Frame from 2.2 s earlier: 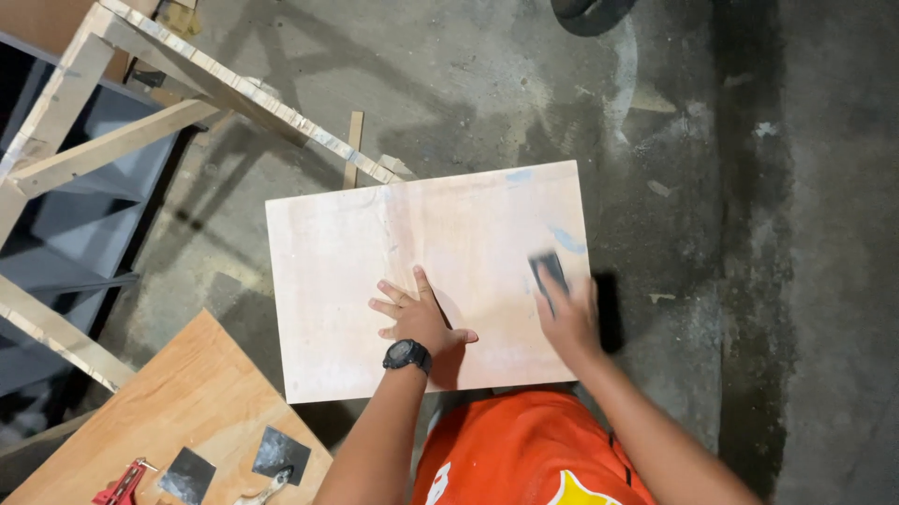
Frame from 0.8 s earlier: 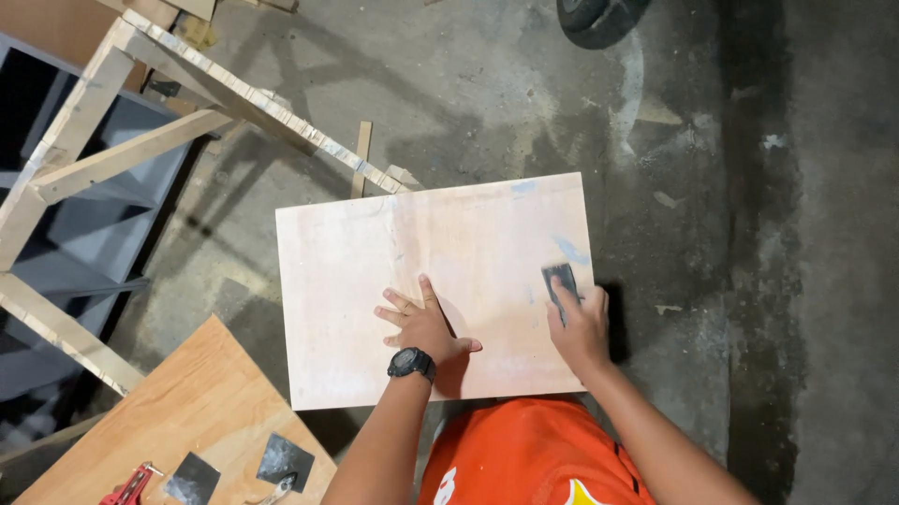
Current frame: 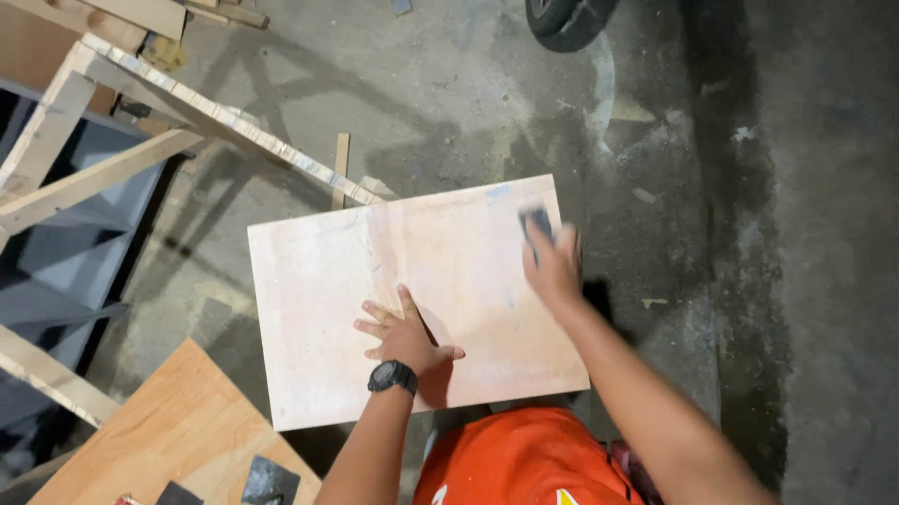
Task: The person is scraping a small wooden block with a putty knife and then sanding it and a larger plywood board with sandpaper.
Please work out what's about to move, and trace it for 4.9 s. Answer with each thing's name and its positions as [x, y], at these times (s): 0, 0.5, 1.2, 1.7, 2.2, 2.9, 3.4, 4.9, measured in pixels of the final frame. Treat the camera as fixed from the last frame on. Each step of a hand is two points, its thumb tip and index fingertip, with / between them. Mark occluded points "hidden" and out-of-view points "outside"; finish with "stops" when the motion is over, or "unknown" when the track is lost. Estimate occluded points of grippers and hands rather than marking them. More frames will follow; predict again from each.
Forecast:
wooden block wrapped in dark sandpaper: [541, 241] [561, 314] [560, 312] [558, 270] [546, 179] [549, 201] [556, 198] [550, 212]
right hand: [527, 245]/[528, 220] [545, 321]/[547, 295] [546, 317]/[549, 293] [542, 275]/[546, 250] [530, 189]/[537, 165] [533, 212]/[540, 185] [543, 205]/[548, 184] [536, 220]/[542, 195]

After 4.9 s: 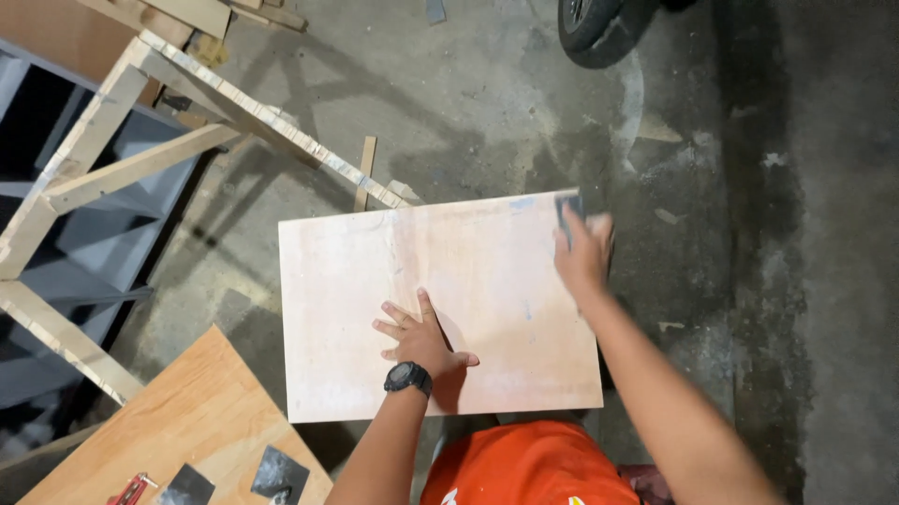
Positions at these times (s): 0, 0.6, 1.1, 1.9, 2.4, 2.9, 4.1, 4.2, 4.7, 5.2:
wooden block wrapped in dark sandpaper: [573, 226] [564, 211] [566, 207] [557, 216] [565, 195] [572, 263] [587, 315] [584, 275] [590, 276] [575, 190]
right hand: [559, 232]/[566, 208] [548, 220]/[555, 195] [557, 217]/[557, 190] [542, 221]/[546, 197] [554, 207]/[554, 179] [562, 270]/[559, 242] [576, 324]/[579, 298] [572, 281]/[574, 257] [577, 286]/[585, 259] [572, 187]/[575, 169]

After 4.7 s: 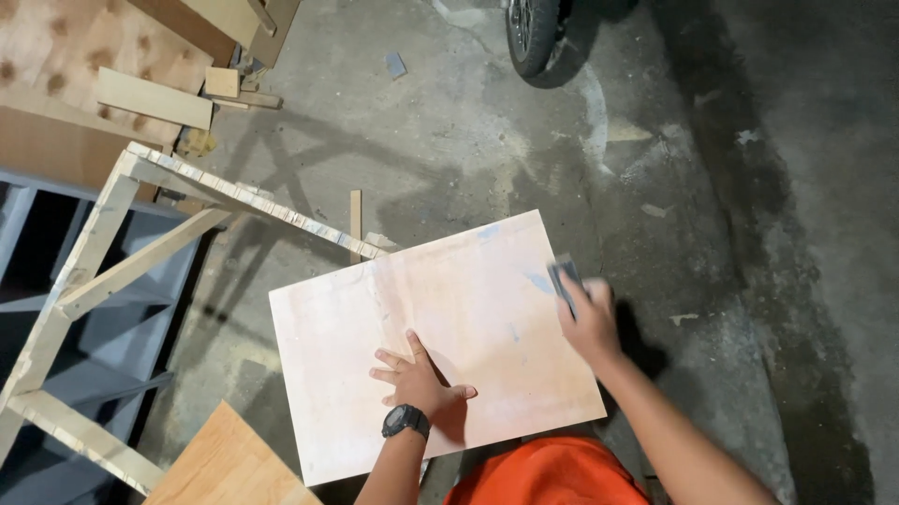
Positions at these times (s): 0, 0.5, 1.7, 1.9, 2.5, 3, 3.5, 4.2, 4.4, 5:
wooden block wrapped in dark sandpaper: [570, 289] [541, 209] [554, 224] [547, 205] [595, 360] [541, 211] [600, 375] [566, 256] [603, 369] [528, 180]
right hand: [561, 301]/[562, 273] [536, 208]/[536, 189] [546, 220]/[549, 202] [541, 209]/[544, 192] [589, 350]/[589, 329] [535, 212]/[541, 192] [595, 363]/[596, 341] [559, 243]/[564, 227] [595, 355]/[600, 336] [522, 185]/[522, 163]

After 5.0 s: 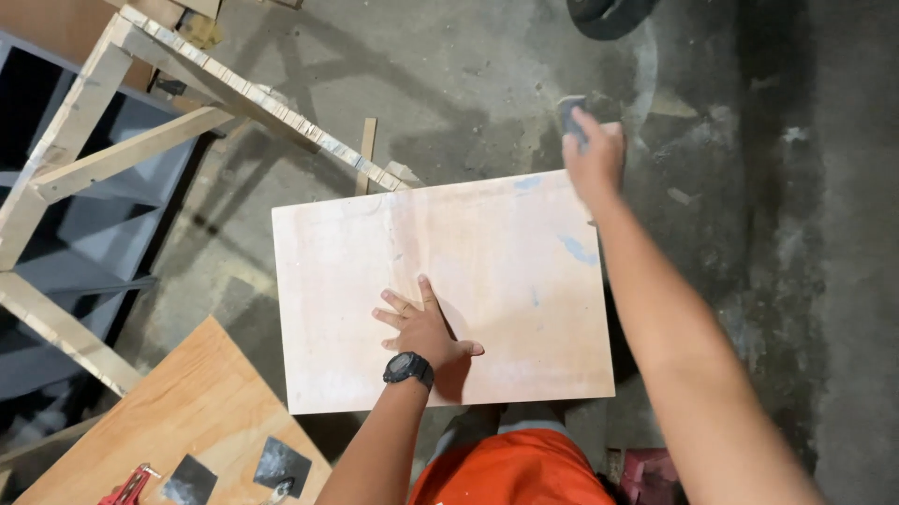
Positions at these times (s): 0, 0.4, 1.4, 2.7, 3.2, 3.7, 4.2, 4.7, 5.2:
wooden block wrapped in dark sandpaper: [577, 133] [559, 162] [532, 295] [525, 340] [527, 333] [521, 337] [518, 332] [518, 330] [514, 322]
left hand: [481, 353]/[418, 278] [483, 355]/[420, 280] [472, 303]/[464, 287] [505, 328]/[509, 320] [507, 325]/[498, 311] [501, 333]/[480, 287] [498, 314]/[482, 297] [510, 304]/[503, 297] [513, 315]/[503, 304]
right hand: [569, 138]/[576, 112] [556, 173]/[560, 139] [534, 267]/[512, 268] [516, 327]/[516, 294] [528, 314]/[518, 300] [521, 318]/[508, 303] [517, 314]/[505, 299] [505, 328]/[514, 294] [502, 345]/[507, 306]

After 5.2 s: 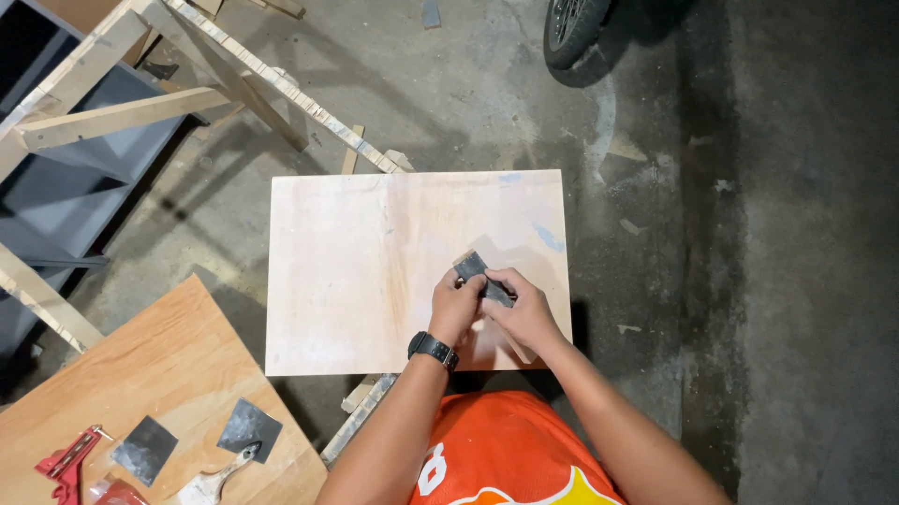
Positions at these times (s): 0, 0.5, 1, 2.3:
wooden block wrapped in dark sandpaper: [490, 288] [532, 244] [535, 241] [527, 263]
left hand: [490, 280]/[480, 274] [450, 279]/[434, 265] [443, 325]/[394, 273] [444, 326]/[390, 270]
right hand: [479, 306]/[485, 273] [526, 254]/[535, 233] [528, 250]/[535, 230] [518, 274]/[516, 254]

